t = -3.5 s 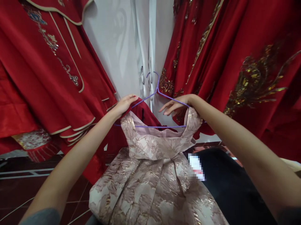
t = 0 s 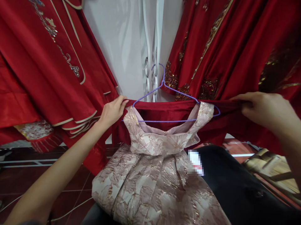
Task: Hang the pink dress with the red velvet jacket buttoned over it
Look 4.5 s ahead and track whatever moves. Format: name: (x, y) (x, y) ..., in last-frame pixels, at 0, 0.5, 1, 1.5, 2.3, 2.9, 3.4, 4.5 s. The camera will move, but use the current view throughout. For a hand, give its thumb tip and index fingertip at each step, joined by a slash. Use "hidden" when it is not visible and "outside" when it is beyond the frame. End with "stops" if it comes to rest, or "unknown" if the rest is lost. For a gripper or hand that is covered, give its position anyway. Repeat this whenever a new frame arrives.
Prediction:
red velvet jacket: (167, 111) (158, 113) (159, 125) (159, 125) (159, 126) (160, 128) (161, 126) (160, 128)
left hand: (127, 103)/(127, 100) (132, 103)/(131, 104) (156, 117)/(152, 115) (157, 126)/(152, 120) (159, 124)/(157, 122) (158, 124)/(161, 123) (162, 125)/(165, 121) (142, 134)/(136, 130)
right hand: (245, 105)/(231, 99) (174, 119)/(174, 117) (163, 136)/(162, 123) (163, 126)/(161, 121) (162, 122)/(161, 118) (162, 121)/(162, 116) (165, 125)/(166, 111) (166, 148)/(167, 142)

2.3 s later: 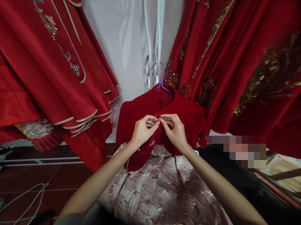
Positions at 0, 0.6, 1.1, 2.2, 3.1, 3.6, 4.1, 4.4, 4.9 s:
left hand: (159, 123)/(157, 121) (159, 122)/(161, 122) (162, 123)/(166, 120) (142, 132)/(137, 129) (145, 128)/(143, 127) (143, 129)/(144, 126) (145, 131)/(145, 127) (145, 131)/(145, 128) (146, 145)/(144, 142)
right hand: (163, 120)/(161, 117) (163, 120)/(162, 114) (165, 123)/(167, 110) (167, 147)/(168, 141) (145, 130)/(147, 123) (147, 129)/(147, 125) (149, 127)/(146, 125) (149, 127)/(146, 125) (162, 142)/(161, 137)

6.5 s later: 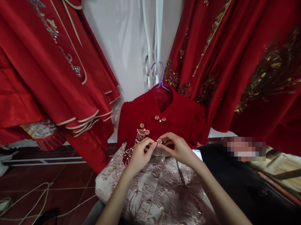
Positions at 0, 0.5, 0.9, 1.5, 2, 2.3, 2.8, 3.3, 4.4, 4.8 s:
left hand: (157, 144)/(157, 148) (142, 151)/(141, 147) (148, 150)/(146, 147) (147, 150)/(147, 148) (143, 147)/(142, 146) (143, 148)/(143, 147) (148, 151)/(145, 150) (145, 140)/(144, 138) (144, 132)/(146, 131) (144, 132)/(147, 129)
right hand: (159, 147)/(159, 141) (152, 146)/(152, 145) (150, 147)/(150, 146) (151, 146)/(149, 145) (152, 147)/(151, 144) (158, 143)/(156, 143) (151, 151)/(150, 149) (155, 153)/(156, 152) (159, 154)/(159, 152) (159, 155)/(158, 153)

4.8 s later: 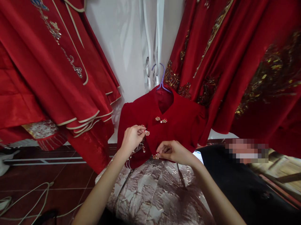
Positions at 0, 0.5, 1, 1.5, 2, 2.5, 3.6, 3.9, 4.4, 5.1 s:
red velvet jacket: (162, 128) (162, 128) (162, 128) (162, 128) (162, 128) (162, 128) (164, 129) (164, 129) (164, 129) (160, 108)
left hand: (144, 133)/(147, 130) (147, 131)/(146, 129) (146, 131)/(147, 131) (146, 131)/(149, 125) (144, 131)/(149, 128) (148, 131)/(151, 128) (161, 122)/(161, 119) (163, 122)/(162, 120) (162, 121)/(161, 120) (124, 102)/(127, 96)
right hand: (158, 156)/(158, 154) (158, 157)/(157, 155) (157, 156)/(157, 154) (157, 156)/(157, 154) (157, 156)/(156, 155) (158, 157)/(158, 155) (163, 155)/(161, 154) (163, 154)/(161, 153) (164, 149)/(162, 148) (179, 111)/(188, 106)

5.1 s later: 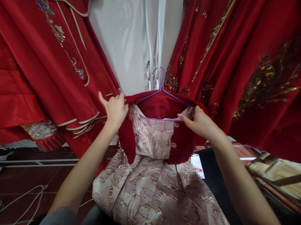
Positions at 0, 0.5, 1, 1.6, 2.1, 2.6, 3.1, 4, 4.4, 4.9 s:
pink brocade dress: (156, 173) (159, 170) (160, 170) (158, 175) (160, 173) (160, 176) (161, 169) (159, 169) (160, 168) (160, 166)
red velvet jacket: (160, 110) (158, 107) (125, 135) (127, 148) (122, 160) stops
left hand: (125, 104)/(128, 98) (132, 102)/(130, 102) (119, 109)/(116, 110) (123, 154)/(118, 153) (129, 107)/(130, 101) (143, 170)/(147, 159) (125, 116)/(122, 116) (129, 113)/(125, 116) stops
right hand: (178, 114)/(187, 109) (183, 114)/(192, 110) (192, 109)/(193, 107) (191, 111)/(190, 110) (194, 111)/(190, 110) (206, 120)/(202, 120) (215, 110)/(210, 109) (218, 130)/(213, 131) (218, 126)/(215, 127) (209, 114)/(207, 114)

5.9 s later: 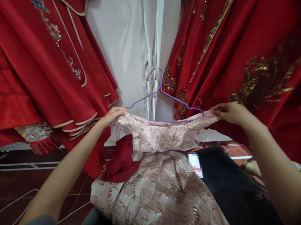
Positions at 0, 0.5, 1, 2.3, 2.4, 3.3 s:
purple wire hanger: (160, 96) (160, 97) (161, 97) (165, 97) (164, 96) (158, 103)
left hand: (126, 114)/(122, 116) (126, 116)/(121, 116) (115, 119)/(114, 120) (134, 111)/(137, 107) (133, 110)/(135, 101) (127, 121)/(123, 120)
right hand: (213, 112)/(210, 111) (188, 101)/(187, 100) (187, 103)/(186, 104) (188, 105)/(186, 106) (188, 104)/(187, 105) (184, 113)/(179, 108)

